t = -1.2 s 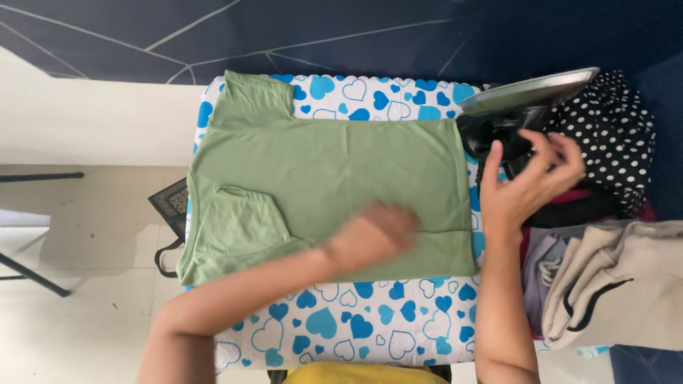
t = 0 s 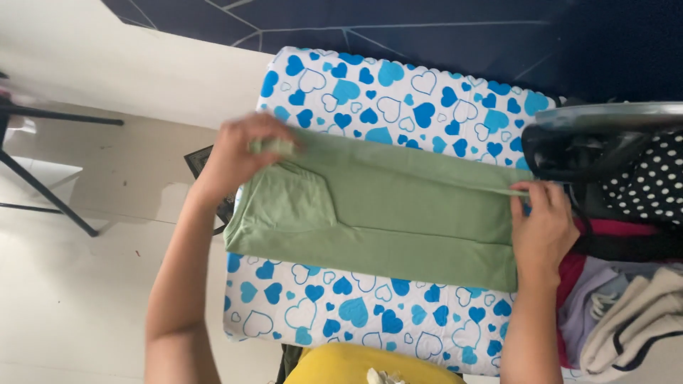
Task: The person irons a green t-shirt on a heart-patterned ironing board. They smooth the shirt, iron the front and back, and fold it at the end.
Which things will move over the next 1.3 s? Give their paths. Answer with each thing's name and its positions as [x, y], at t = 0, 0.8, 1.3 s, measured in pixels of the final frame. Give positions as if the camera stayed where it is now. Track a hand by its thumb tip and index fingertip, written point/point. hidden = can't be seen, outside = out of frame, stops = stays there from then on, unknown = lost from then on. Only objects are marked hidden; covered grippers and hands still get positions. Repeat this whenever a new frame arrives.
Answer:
left hand: [296, 153]/[297, 146] [316, 205]/[312, 161] [247, 132]/[235, 129]
right hand: [517, 198]/[516, 191] [450, 217]/[469, 186] [567, 147]/[618, 153]

